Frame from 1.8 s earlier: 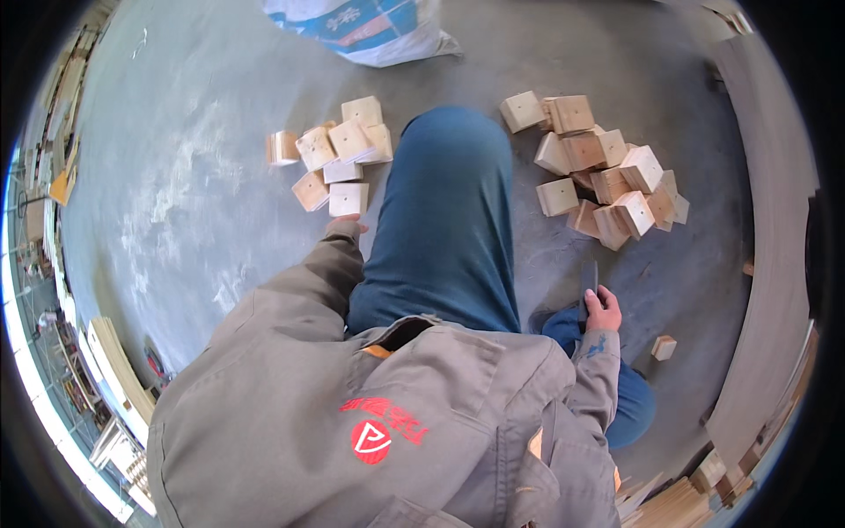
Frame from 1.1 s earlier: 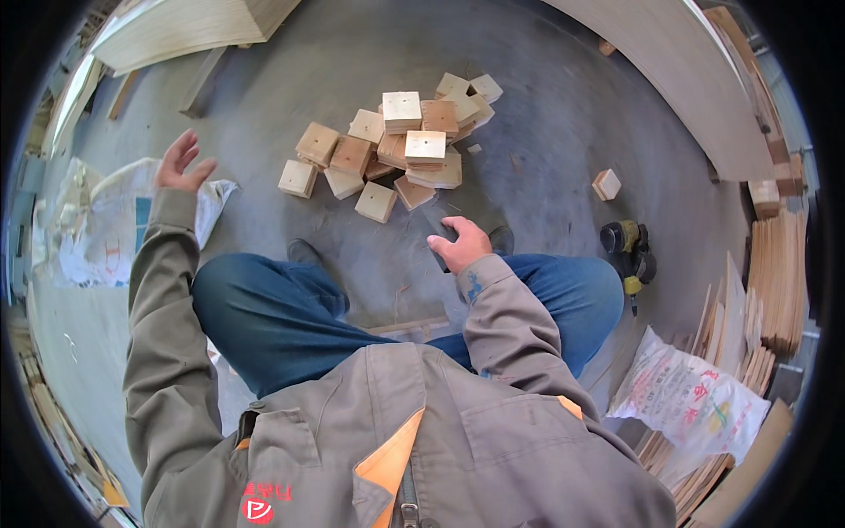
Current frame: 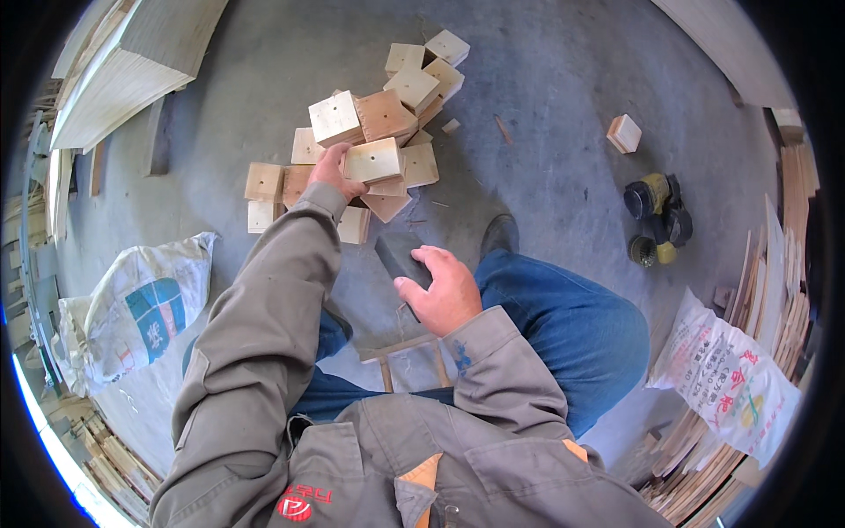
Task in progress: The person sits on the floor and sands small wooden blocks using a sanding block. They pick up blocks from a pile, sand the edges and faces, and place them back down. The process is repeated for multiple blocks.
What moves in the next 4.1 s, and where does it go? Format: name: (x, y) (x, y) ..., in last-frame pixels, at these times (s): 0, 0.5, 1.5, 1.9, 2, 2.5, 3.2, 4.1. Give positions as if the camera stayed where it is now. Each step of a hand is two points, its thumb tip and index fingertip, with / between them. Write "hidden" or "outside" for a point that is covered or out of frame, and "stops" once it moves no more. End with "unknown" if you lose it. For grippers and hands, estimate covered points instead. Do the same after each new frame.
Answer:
dark gray sanding block: (404, 267) (419, 232) (358, 287) (364, 269) (342, 290) (417, 244) (382, 270) (403, 243)
plywood block with square notch: (374, 162) (323, 241) (318, 310) (323, 299) (314, 297) (331, 299) (337, 287) (318, 287)
left hand: (362, 188)/(344, 145) (331, 261)/(297, 209) (337, 319)/(297, 270) (340, 312)/(299, 265) (341, 308)/(300, 262) (339, 317)/(303, 264) (319, 287)/(312, 250) (311, 307)/(286, 236)
right hand: (402, 283)/(418, 253) (416, 253)/(435, 214) (370, 315)/(365, 276) (375, 305)/(375, 262) (361, 328)/(352, 289) (414, 270)/(422, 235) (388, 267)/(383, 246) (410, 252)/(411, 221)

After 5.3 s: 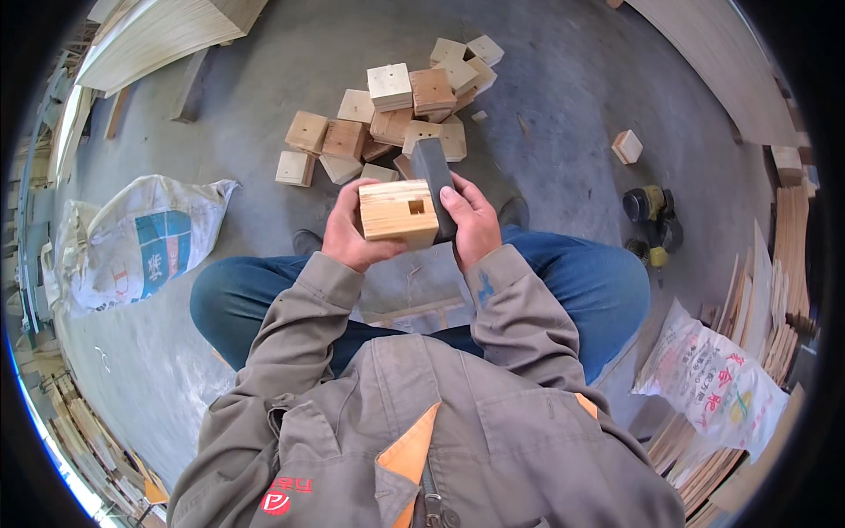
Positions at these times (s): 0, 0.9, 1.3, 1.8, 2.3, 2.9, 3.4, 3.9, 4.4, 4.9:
dark gray sanding block: (433, 185) (445, 185) (443, 188) (442, 188) (442, 187) (436, 188) (432, 189) (426, 190) (404, 192) (389, 200)
plywood block with square notch: (397, 214) (391, 201) (395, 202) (389, 198) (350, 184) (348, 183) (362, 201) (370, 207) (359, 197) (363, 205)
left hand: (402, 244)/(377, 180) (403, 236)/(371, 172) (399, 236)/(369, 172) (393, 227)/(366, 174) (323, 185)/(335, 159) (324, 181)/(334, 164) (320, 177)/(347, 170) (326, 175)/(367, 173) (319, 170)/(360, 171) (338, 175)/(372, 178)
right hand: (445, 191)/(438, 175) (463, 181)/(453, 169) (465, 182)/(450, 172) (464, 181)/(450, 170) (459, 183)/(449, 172) (449, 185)/(441, 171) (446, 187)/(437, 175) (439, 190)/(430, 172) (401, 223)/(418, 175) (393, 235)/(402, 189)

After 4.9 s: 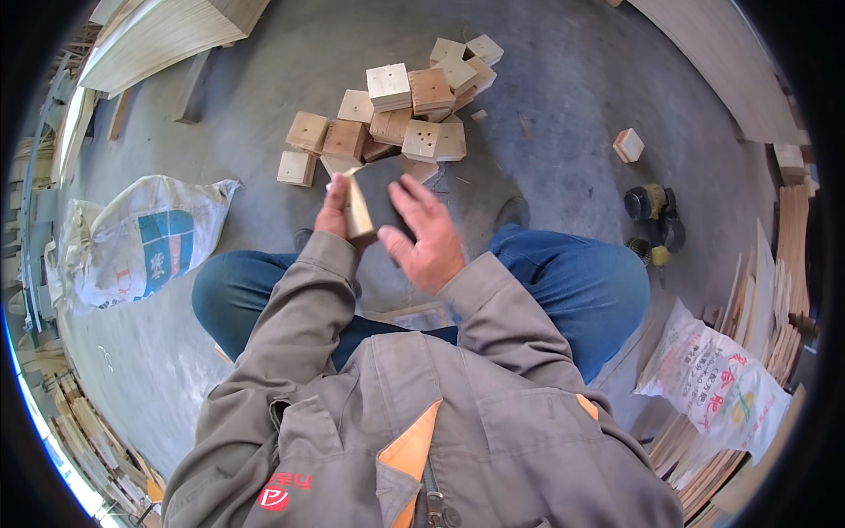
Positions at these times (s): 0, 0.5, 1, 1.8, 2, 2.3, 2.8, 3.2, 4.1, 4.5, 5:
dark gray sanding block: (384, 198) (371, 209) (367, 211) (356, 241) (385, 191) (365, 259) (474, 178) (464, 197) (415, 233) (418, 213) (400, 224)
plywood block with square notch: (360, 205) (353, 192) (358, 192) (331, 201) (358, 224) (332, 223) (354, 263) (335, 250) (362, 231) (389, 241) (372, 235)
left hand: (334, 174)/(369, 177) (325, 173)/(365, 172) (323, 179)/(363, 176) (295, 184)/(338, 172) (316, 197)/(361, 186) (296, 204)/(344, 191) (295, 237)/(359, 216) (287, 256)/(343, 210) (377, 259)/(332, 202) (393, 264)/(369, 214) (385, 258)/(358, 210)
right hand: (388, 233)/(397, 187) (380, 244)/(386, 195) (377, 250)/(377, 203) (379, 284)/(362, 247) (390, 236)/(383, 192) (383, 295)/(369, 257) (468, 192)/(488, 159) (463, 214)/(482, 183) (418, 256)/(429, 209) (415, 237)/(428, 197) (404, 247)/(413, 207)

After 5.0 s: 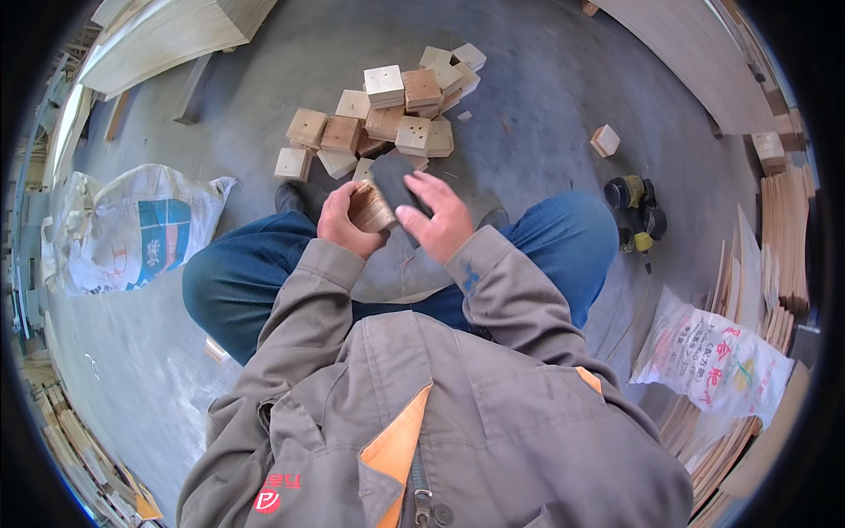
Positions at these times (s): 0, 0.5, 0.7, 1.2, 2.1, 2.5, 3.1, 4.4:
dark gray sanding block: (400, 193) (392, 197) (419, 181) (434, 188) (423, 183) stops
plywood block with square notch: (372, 207) (369, 209) (388, 213) (389, 203) (334, 187) (340, 185) (370, 199) (402, 205)
left hand: (384, 230)/(360, 184) (384, 229)/(357, 184) (390, 239)/(370, 190) (392, 234)/(365, 179) (308, 184)/(348, 203) (314, 182)/(350, 200) (377, 209)/(347, 190) (376, 196)/(399, 199)
right hand: (403, 212)/(411, 179) (398, 214)/(405, 181) (416, 193)/(424, 169) (429, 192)/(440, 174) (424, 187)/(435, 171) (422, 188)/(432, 172) (432, 176)/(429, 171) (435, 181)/(418, 182)

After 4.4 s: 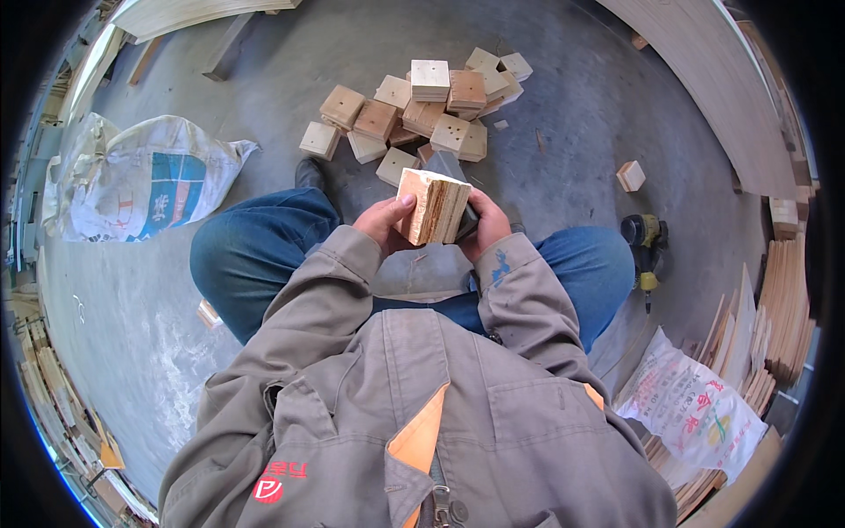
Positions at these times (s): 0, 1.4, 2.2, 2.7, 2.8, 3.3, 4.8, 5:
dark gray sanding block: (453, 185) (480, 192) (485, 200) (485, 209) (482, 210) (485, 214) (467, 214) (463, 210)
plywood block with square notch: (432, 207) (396, 163) (223, 298) (281, 318) (277, 321) (313, 295) (290, 277) hidden
left hand: (409, 194)/(428, 199) (394, 178)/(365, 153) (219, 301)/(223, 301) (279, 321)/(277, 321) (276, 321)/(275, 321) (309, 298)/(313, 301) (308, 293)/(305, 297) (276, 272)/(280, 274)
right hand: (468, 188)/(450, 185) (489, 181)/(483, 178) (496, 185)/(488, 188) (489, 193)/(483, 199) (490, 195)/(484, 200) (489, 200)/(488, 204) (464, 207)/(473, 204) (461, 203)/(469, 198)

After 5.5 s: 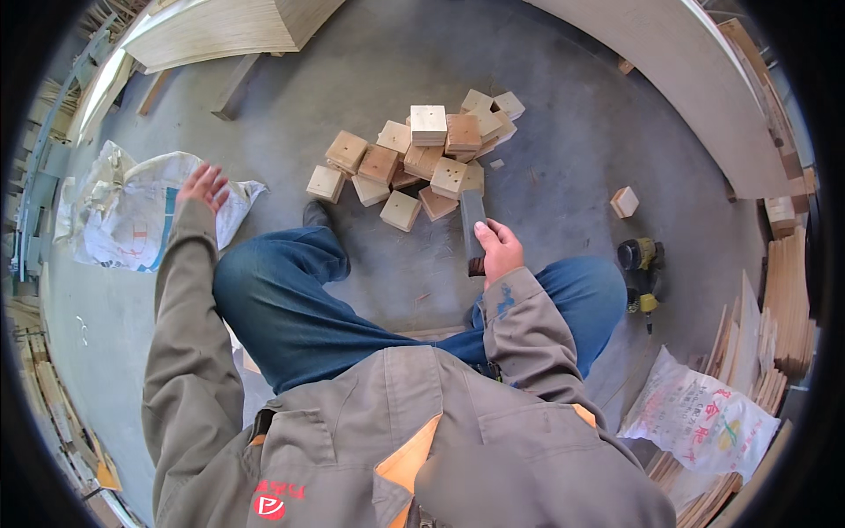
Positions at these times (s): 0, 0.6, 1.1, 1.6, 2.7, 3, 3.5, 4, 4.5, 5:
dark gray sanding block: (474, 231) (462, 232) (459, 235) (459, 232) (460, 237) (470, 239) (462, 243) (457, 219) (443, 230) (450, 226)
tan plywood block with drilled hole: (346, 152) (346, 152) (346, 153) (341, 158) (420, 221) (429, 219) (428, 224) (415, 225) stops
left hand: (213, 169)/(210, 163) (340, 170)/(311, 137) (352, 174)/(321, 146) (345, 173)/(321, 159) (409, 235)/(390, 223) (407, 231)/(397, 218) (416, 244)/(418, 220) (417, 240)/(410, 229) stops
right hand: (480, 224)/(479, 219) (467, 233)/(469, 225) (464, 240)/(467, 234) (464, 240)/(469, 235) (475, 227)/(460, 221) (483, 226)/(467, 222) (474, 226)/(458, 225) (453, 243)/(470, 212) (443, 264)/(444, 233) (450, 256)/(452, 227)

